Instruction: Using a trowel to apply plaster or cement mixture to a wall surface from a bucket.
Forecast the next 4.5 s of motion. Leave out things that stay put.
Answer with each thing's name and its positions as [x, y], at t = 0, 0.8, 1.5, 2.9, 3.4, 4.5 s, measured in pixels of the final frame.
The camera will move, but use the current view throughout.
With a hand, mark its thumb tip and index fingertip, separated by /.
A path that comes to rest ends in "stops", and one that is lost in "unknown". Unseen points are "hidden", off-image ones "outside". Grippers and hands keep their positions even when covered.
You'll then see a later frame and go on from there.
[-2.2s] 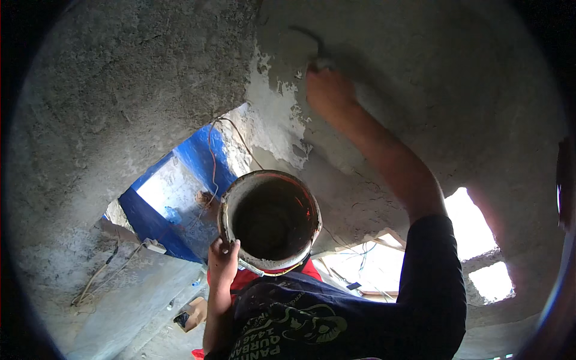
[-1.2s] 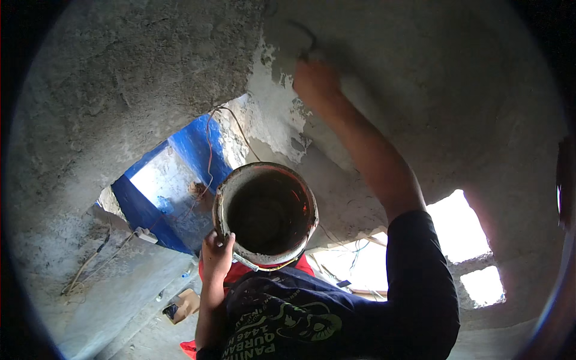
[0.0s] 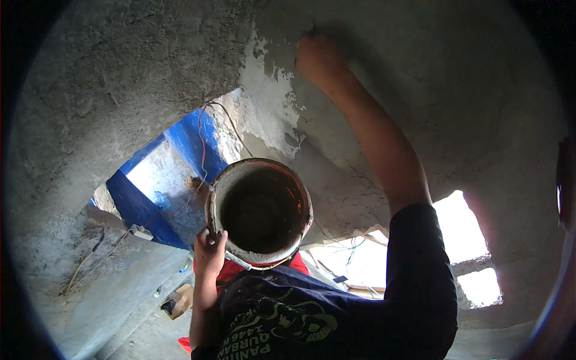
plastering trowel: [304, 34] [283, 83] [300, 46] [291, 123] [334, 92] [311, 68]
right hand: [302, 62]/[301, 60] [292, 107]/[293, 105] [310, 86]/[311, 83] [300, 135]/[299, 134] [348, 129]/[343, 102] [327, 104]/[323, 91]

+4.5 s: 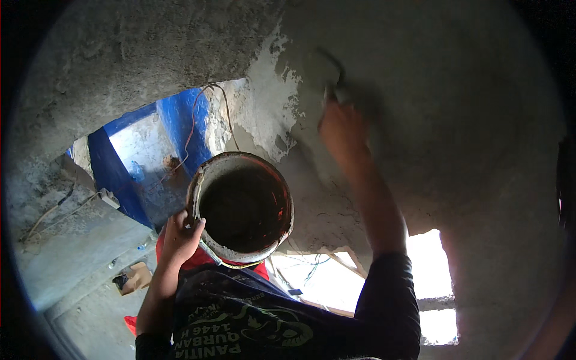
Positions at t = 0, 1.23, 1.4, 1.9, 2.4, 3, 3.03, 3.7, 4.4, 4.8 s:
round mortar bucket: [240, 208] [238, 205] [243, 206] [237, 207] [237, 208] [230, 210] [232, 210] [247, 215] [242, 215] [230, 214]
plastering trowel: [326, 76] [304, 202] [288, 201] [318, 243] [300, 209] [282, 261] [285, 260] [320, 205] [314, 189] [288, 109]
left hand: [202, 222]/[192, 224] [196, 206]/[195, 205] [196, 204]/[195, 205] [188, 208]/[188, 207] [189, 209]/[188, 207] [183, 214]/[184, 204] [183, 216]/[184, 206] [206, 225]/[198, 215] [198, 225]/[193, 220] [186, 233]/[184, 227]
right hand: [330, 115]/[330, 102] [326, 217]/[316, 208] [321, 216]/[316, 205] [337, 253]/[336, 250] [314, 228]/[299, 233] [292, 267]/[288, 274] [295, 267]/[288, 277] [353, 217]/[342, 200] [334, 223]/[317, 215] [302, 156]/[305, 132]

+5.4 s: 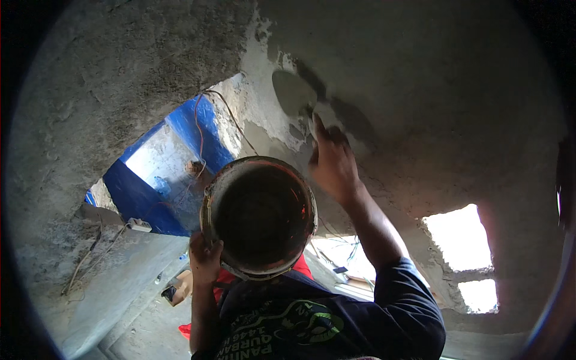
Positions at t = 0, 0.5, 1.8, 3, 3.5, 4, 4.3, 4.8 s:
round mortar bucket: [259, 217] [255, 218] [251, 219] [277, 223] [275, 220] [264, 218] [254, 221] [250, 220]
plastering trowel: [298, 99] [295, 124] [319, 164] [291, 244] [289, 246] [308, 181] [277, 99] [301, 103]
left hand: [218, 244]/[215, 237] [214, 245]/[211, 242] [210, 245]/[206, 241] [247, 254]/[242, 242] [241, 244]/[234, 239] [223, 240]/[216, 235] [214, 250]/[210, 238] [210, 253]/[206, 240]
right hand: [320, 149]/[318, 114] [310, 161]/[305, 128] [328, 198]/[330, 177] [312, 236]/[317, 230] [321, 233]/[331, 238] [345, 214]/[324, 202] [296, 151]/[300, 126] [296, 143]/[307, 118]

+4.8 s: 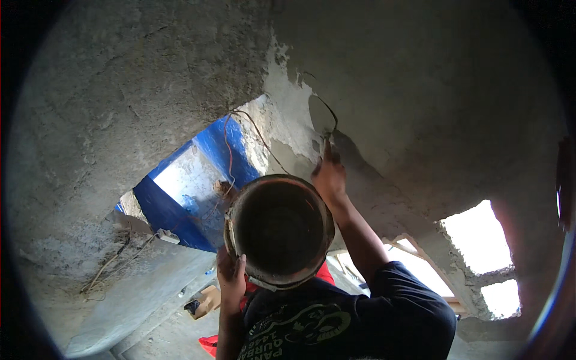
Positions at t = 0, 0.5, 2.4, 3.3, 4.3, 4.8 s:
round mortar bucket: [280, 230] [279, 230] [259, 234] [277, 232] [275, 234] [285, 227]
plastering trowel: [324, 122] [318, 121] [334, 263] [361, 209] [360, 232] [363, 231]
left hand: [241, 260]/[238, 248] [242, 261]/[240, 250] [220, 260]/[218, 254] [239, 259]/[235, 259] [235, 260]/[233, 254] [231, 227]/[230, 225]
right hand: [321, 159]/[330, 136] [331, 152]/[330, 124] [331, 272]/[332, 273] [382, 229]/[363, 231] [390, 233]/[383, 229] [392, 241]/[386, 240]

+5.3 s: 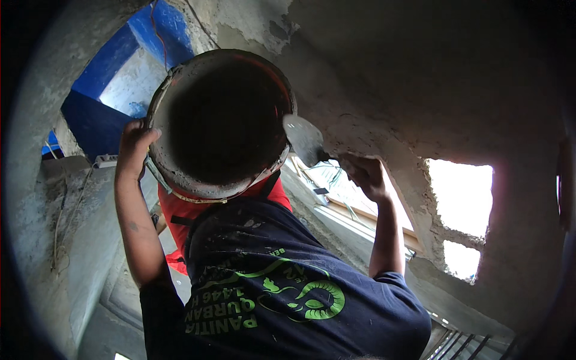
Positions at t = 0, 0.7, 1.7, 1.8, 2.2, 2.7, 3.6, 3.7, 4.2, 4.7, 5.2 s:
round mortar bucket: [221, 125] [235, 125] [216, 142] [213, 144] [225, 138] [226, 139] [244, 145] [245, 146] [238, 135] [225, 136] [221, 135]
plastering trowel: [311, 146] [331, 138] outside [291, 22] outside [326, 92] [255, 168] [255, 168] [260, 147] outside outside
left hand: [154, 131]/[157, 129] [167, 126]/[164, 127] [166, 180]/[164, 183] [165, 183]/[163, 186] [171, 173]/[167, 178] [174, 171]/[168, 171] [198, 179]/[192, 170] [198, 179]/[192, 170] [184, 156]/[179, 163] [177, 167]/[175, 170] [179, 170]/[175, 170]
right hand: [346, 169]/[343, 154] [374, 153]/[365, 144] [297, 44]/[300, 23] [301, 64]/[302, 44] [306, 32]/[303, 6] [364, 137]/[353, 107] [276, 148]/[293, 148] [274, 148]/[295, 149] [324, 153]/[300, 155] [288, 45]/[293, 10] outside

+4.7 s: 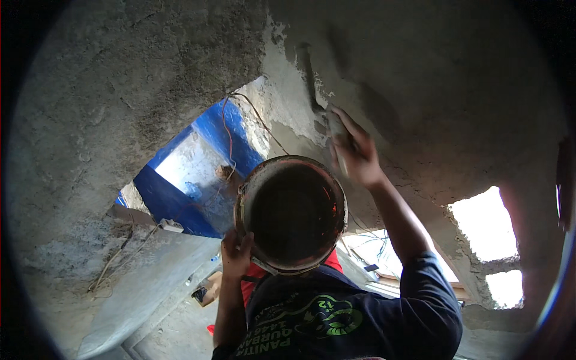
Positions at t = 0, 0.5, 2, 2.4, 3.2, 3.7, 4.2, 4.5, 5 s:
plastering trowel: [315, 97] [296, 53] [294, 37] [318, 97] [309, 65] [311, 71] [322, 69] [307, 38] [301, 31]
right hand: [334, 143]/[333, 115] [297, 85]/[300, 69] [297, 74]/[298, 69] [322, 121]/[323, 112] [315, 90]/[315, 87] [316, 94]/[315, 88] [331, 94]/[329, 80] [322, 78]/[324, 71] [313, 62]/[315, 59]

